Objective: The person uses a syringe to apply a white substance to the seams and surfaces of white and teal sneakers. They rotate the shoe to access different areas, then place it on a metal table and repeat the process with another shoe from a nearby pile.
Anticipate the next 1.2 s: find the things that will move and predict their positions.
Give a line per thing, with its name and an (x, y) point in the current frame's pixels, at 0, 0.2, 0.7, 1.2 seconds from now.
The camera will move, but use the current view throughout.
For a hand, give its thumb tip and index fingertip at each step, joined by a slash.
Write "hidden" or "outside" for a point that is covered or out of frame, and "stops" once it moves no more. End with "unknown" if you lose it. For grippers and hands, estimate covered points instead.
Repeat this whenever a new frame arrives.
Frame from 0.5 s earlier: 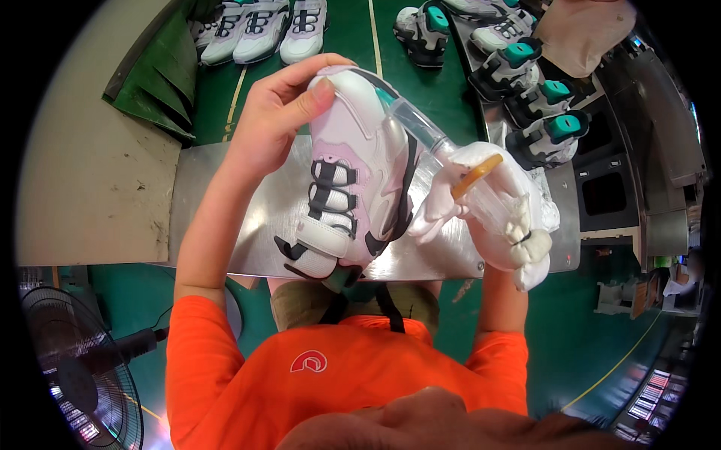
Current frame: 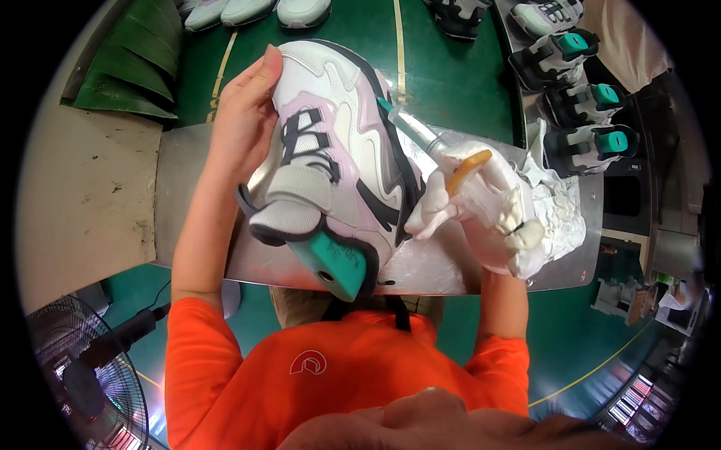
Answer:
white and lilac sneaker with teal last: (335, 163) (336, 163) (338, 155) (349, 96)
clear syringe with teal tip: (426, 137) (423, 150) (436, 176) (527, 186)
left hand: (271, 51)/(303, 55) (274, 54)/(305, 65) (279, 59)/(304, 71) (275, 21)/(293, 30)
right hand: (512, 250)/(428, 150) (510, 248)/(431, 162) (527, 277)/(449, 190) (536, 284)/(528, 196)

